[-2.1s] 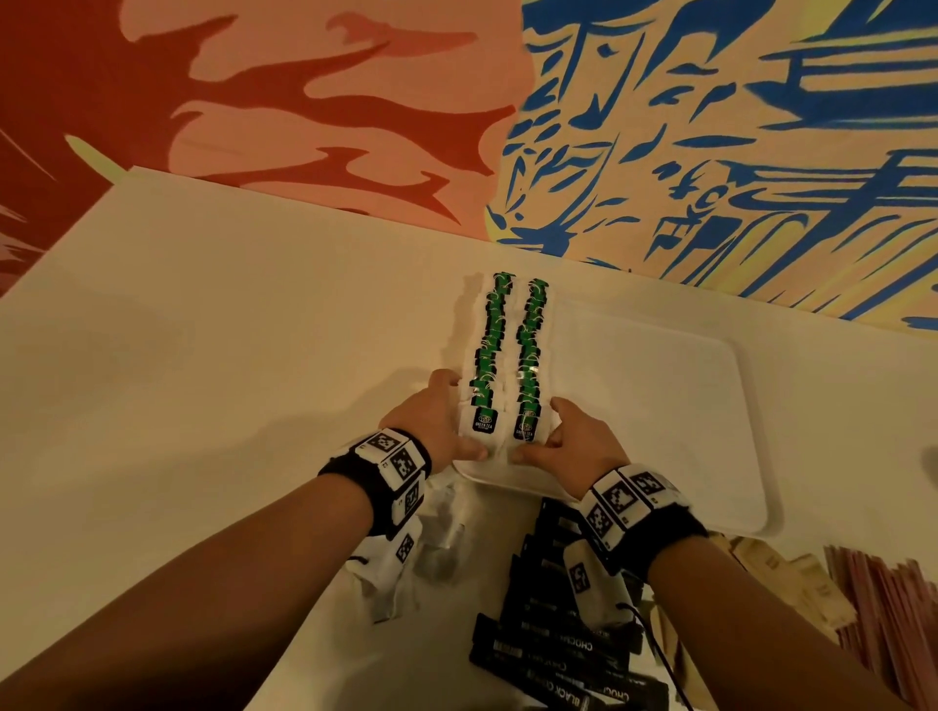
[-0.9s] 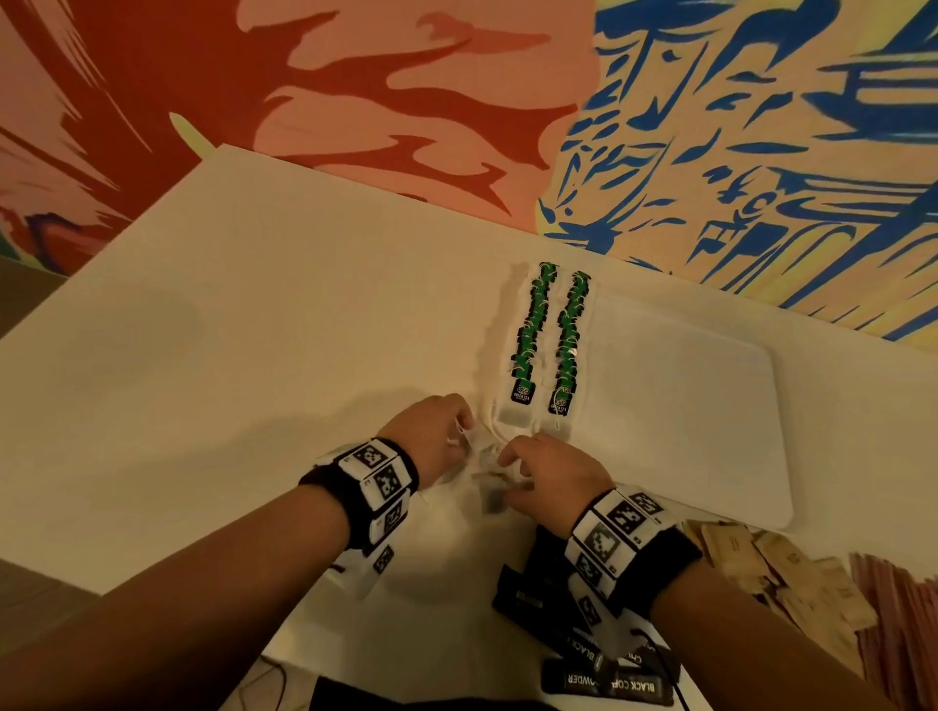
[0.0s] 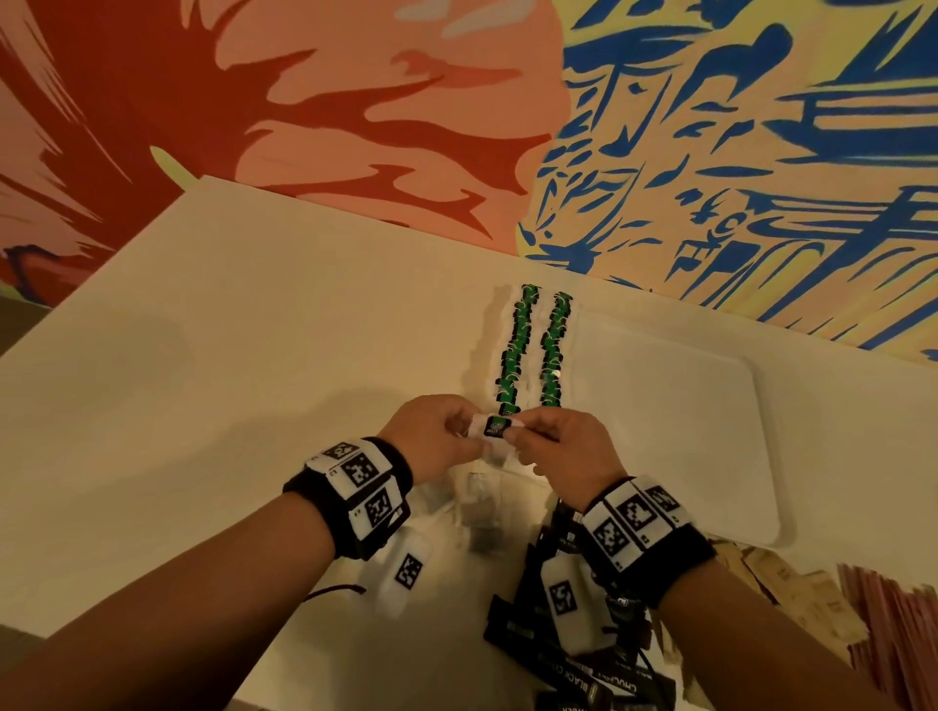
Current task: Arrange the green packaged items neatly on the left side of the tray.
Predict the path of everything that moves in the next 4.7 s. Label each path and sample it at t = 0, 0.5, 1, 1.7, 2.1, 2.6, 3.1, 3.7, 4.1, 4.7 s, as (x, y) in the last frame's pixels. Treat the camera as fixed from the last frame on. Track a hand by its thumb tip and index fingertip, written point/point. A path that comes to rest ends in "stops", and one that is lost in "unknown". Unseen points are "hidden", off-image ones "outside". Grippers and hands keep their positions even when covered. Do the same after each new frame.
tea bag with green tag: (494, 428) (540, 452) (546, 446) hidden hidden hidden hidden (550, 436) hidden hidden
tea bag with green tag: (434, 495) (434, 487) (437, 465) (505, 432) (511, 428) (497, 437) (499, 437) (506, 428) stops
tea bag with green tag: (476, 495) (476, 495) (476, 495) (476, 495) (483, 507) (476, 498) (463, 465) (499, 470) (516, 469) (530, 446)
tea bag with green tag: (482, 531) (482, 531) (482, 531) (482, 531) (486, 527) (485, 509) (480, 479) (500, 491) (493, 485) (502, 482)
left hand: (489, 445)/(482, 432) (447, 485)/(424, 456) (438, 471)/(436, 451) (497, 414)/(497, 400) (491, 543)/(492, 491) (475, 507)/(484, 483) (474, 477)/(474, 471) (494, 484)/(504, 453) (515, 452)/(523, 446) (512, 442)/(524, 427)
right hand: (509, 429)/(505, 426) (549, 440)/(542, 436) (553, 431)/(551, 425) (487, 457)/(496, 419) (528, 416)/(516, 414) (511, 425)/(508, 419) (515, 427)/(510, 422) (552, 469)/(525, 478) (516, 486)/(509, 455) (543, 448)/(528, 428)

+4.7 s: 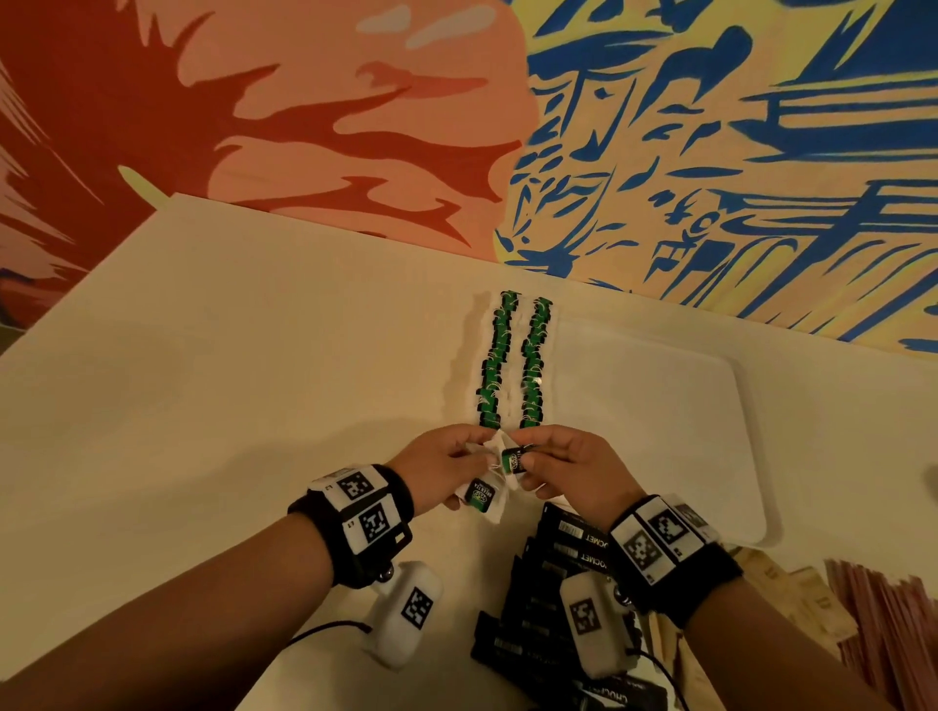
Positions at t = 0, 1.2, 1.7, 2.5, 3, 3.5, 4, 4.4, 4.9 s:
tea bag with green tag: (509, 459) (510, 430) (531, 462) (530, 456) hidden hidden hidden (530, 458) (530, 458)
tea bag with green tag: (484, 495) (476, 499) (474, 492) (462, 461) (503, 444) (491, 452) (502, 456) (490, 452) (493, 451)
left hand: (493, 454)/(505, 438) (502, 428)/(501, 432) (474, 488)/(456, 460) (460, 451)/(457, 446) (490, 446)/(490, 422) (511, 464)/(508, 440) (504, 456)/(506, 446) (488, 444)/(482, 439) (488, 450)/(468, 404)
right hand: (525, 459)/(508, 439) (521, 433)/(521, 400) (531, 471)/(542, 480) (527, 461)/(542, 439) (493, 467)/(503, 463) (507, 446)/(492, 441) (513, 447)/(503, 447) (577, 448)/(564, 443) (564, 484)/(569, 459)

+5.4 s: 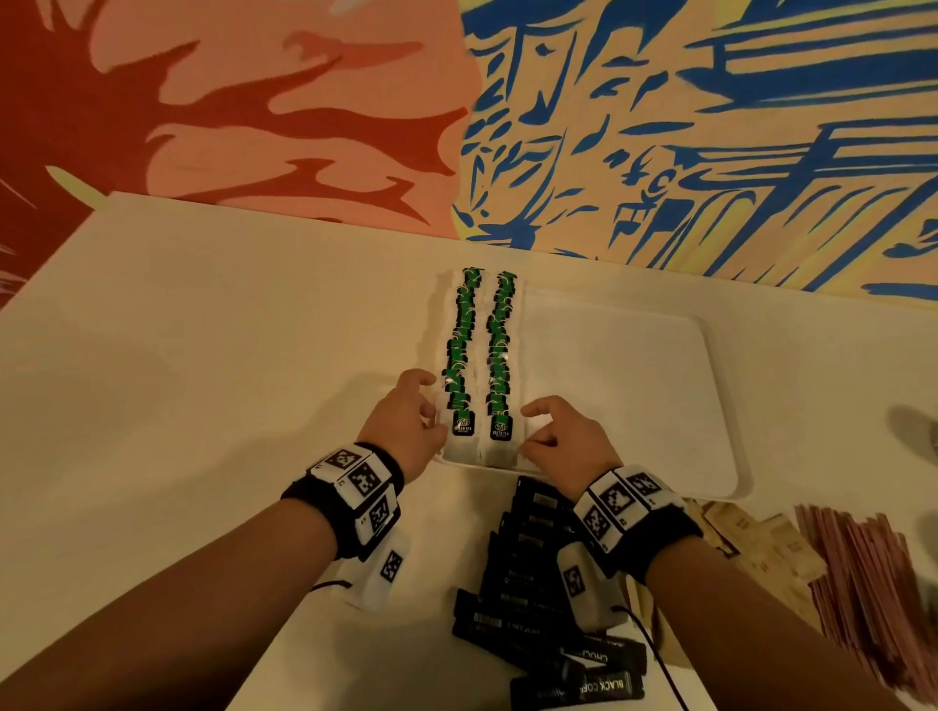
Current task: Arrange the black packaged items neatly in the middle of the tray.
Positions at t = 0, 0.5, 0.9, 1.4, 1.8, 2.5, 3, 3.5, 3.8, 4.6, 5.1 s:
bunch of black coffee sachets: (536, 591) (577, 599) (564, 571) (530, 568) (521, 567) (520, 571) (521, 548) (528, 548) (533, 550) (530, 527) (541, 455)
left hand: (446, 424)/(434, 379) (557, 686)/(592, 515) (556, 654)/(567, 512) (482, 680)/(467, 501) (464, 637)/(478, 544) (492, 689)/(499, 533) (528, 640)/(503, 520) (533, 621)/(532, 485) (533, 609)/(537, 490) (520, 543)/(532, 504) (529, 509)/(531, 474)
right hand: (525, 443)/(523, 414) (623, 509)/(615, 490) (608, 534)/(595, 505) (584, 668)/(573, 557) (555, 636)/(548, 558) (500, 653)/(530, 503) (509, 607)/(540, 481) (515, 621)/(540, 483) (519, 609)/(537, 484) (538, 554)/(529, 497) (553, 489)/(566, 412)

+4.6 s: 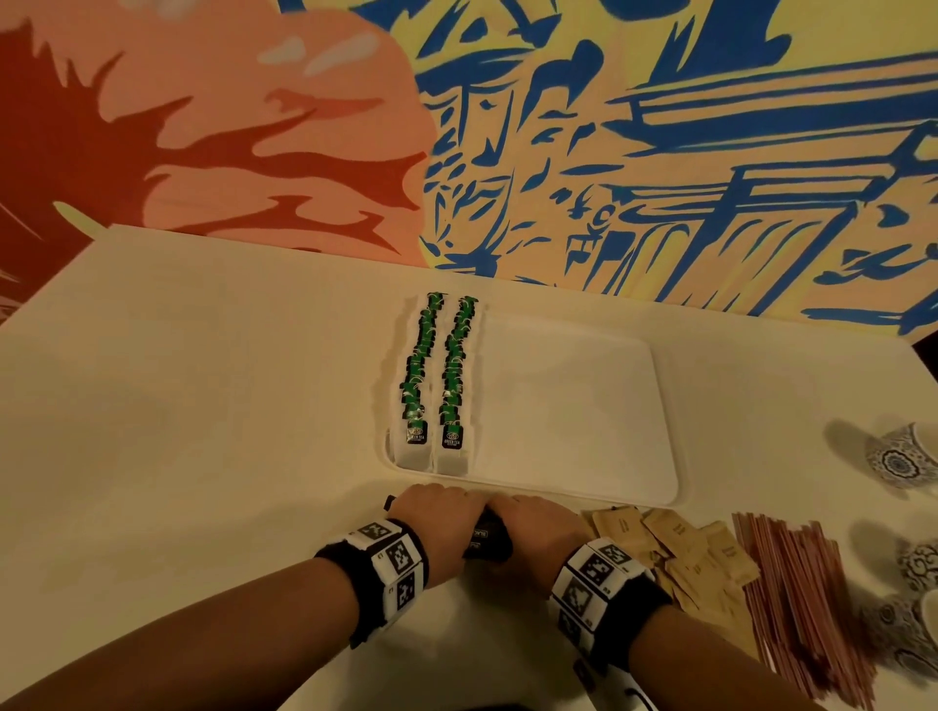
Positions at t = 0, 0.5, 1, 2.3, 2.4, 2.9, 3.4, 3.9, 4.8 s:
bunch of black coffee sachets: (481, 532) (487, 458) (472, 398) (442, 358) (430, 353) (434, 342) (426, 326) (452, 332) (443, 330)
black coffee powder sachet: hidden hidden (520, 435) (532, 370) (537, 363) (519, 349) (515, 327) stops
left hand: (465, 544)/(479, 508) (469, 507)/(474, 476) (497, 441)/(485, 420) (468, 379)/(457, 374) (457, 372)/(449, 366) (459, 362)/(451, 354) (452, 345)/(445, 335) (477, 357)/(475, 343) (466, 351)/(462, 343)
right hand: (482, 555)/(479, 503) (490, 488)/(507, 419) (529, 426)/(526, 414) (552, 373)/(536, 371) (560, 363)/(544, 360) (535, 379)/(526, 360) (514, 363)/(520, 328) (499, 325)/(490, 326) (528, 348)/(518, 340)

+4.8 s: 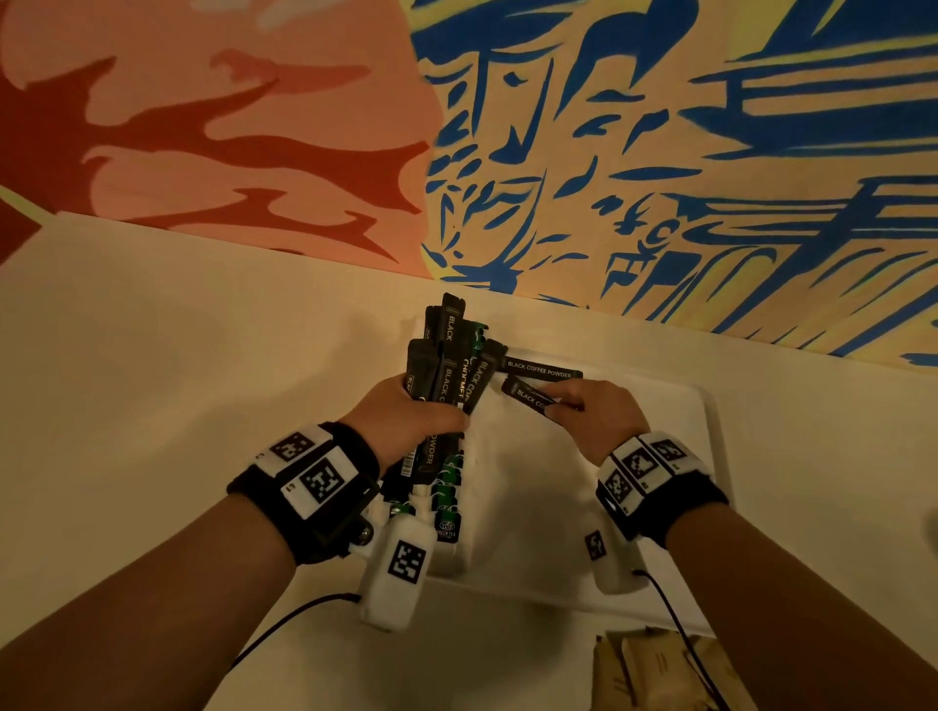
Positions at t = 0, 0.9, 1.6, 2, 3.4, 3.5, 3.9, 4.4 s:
bunch of black coffee sachets: (440, 391) (436, 390) (434, 397) (415, 396) (429, 413) (439, 418) (432, 413) (424, 403)
black coffee powder sachet: hidden hidden (547, 427) (536, 412) stops
black coffee powder sachet: hidden hidden hidden hidden hidden hidden (510, 428) (540, 428)
left hand: (468, 421)/(464, 409) (461, 421)/(457, 401) (467, 428)/(455, 414) (449, 428)/(444, 411) (458, 447)/(451, 428) (462, 453)/(459, 431) (470, 446)/(464, 426) (456, 432)/(449, 420)
right hand: (550, 401)/(538, 386) (534, 421)/(531, 385) (547, 407)/(525, 396) (542, 412)/(530, 395) (557, 427)/(566, 371) (529, 410)/(521, 383) (509, 423)/(498, 414) (552, 430)/(532, 411)

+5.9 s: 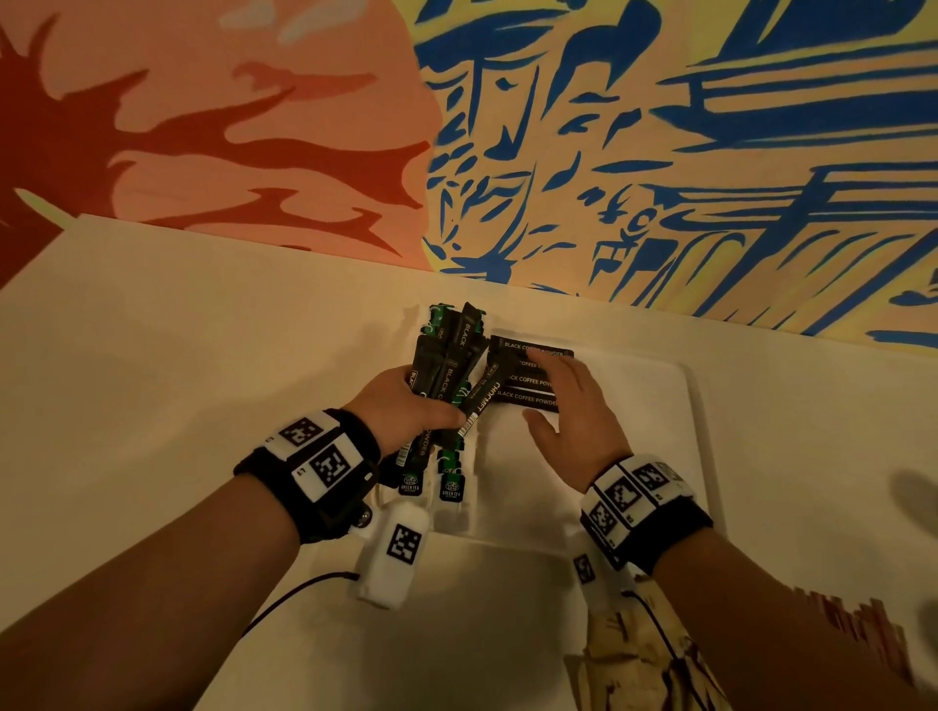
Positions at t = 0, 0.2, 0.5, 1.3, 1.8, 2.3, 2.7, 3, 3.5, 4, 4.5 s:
bunch of black coffee sachets: (437, 390) (445, 396) (421, 379) (448, 378) (462, 395) (438, 385) (436, 387) (434, 388) (455, 398) (427, 395) (428, 394)
black coffee powder sachet: (485, 390) (491, 411) (495, 418) (512, 423) (524, 413) (538, 414) (529, 417) (523, 407) stops
black coffee powder sachet: hidden hidden hidden hidden hidden hidden (476, 377) (479, 392) (499, 411) (534, 428) (526, 426)
left hand: (465, 417)/(458, 400) (473, 425)/(470, 413) (459, 395)/(458, 398) (488, 400)/(477, 388) (480, 427)/(472, 413) (462, 406)/(455, 403) (460, 407)/(456, 401) (458, 408)/(452, 402) (479, 425)/(477, 410) (455, 413)/(446, 396) (459, 409)/(447, 391)
right hand: (528, 408)/(532, 350) (513, 408)/(501, 378) (527, 411)/(507, 403) (508, 420)/(502, 413) (546, 396)/(544, 378) (567, 421)/(581, 405) (547, 436)/(537, 413) (538, 434)/(529, 405) (499, 408)/(502, 415) (552, 419)/(531, 411) (542, 453)/(530, 426)

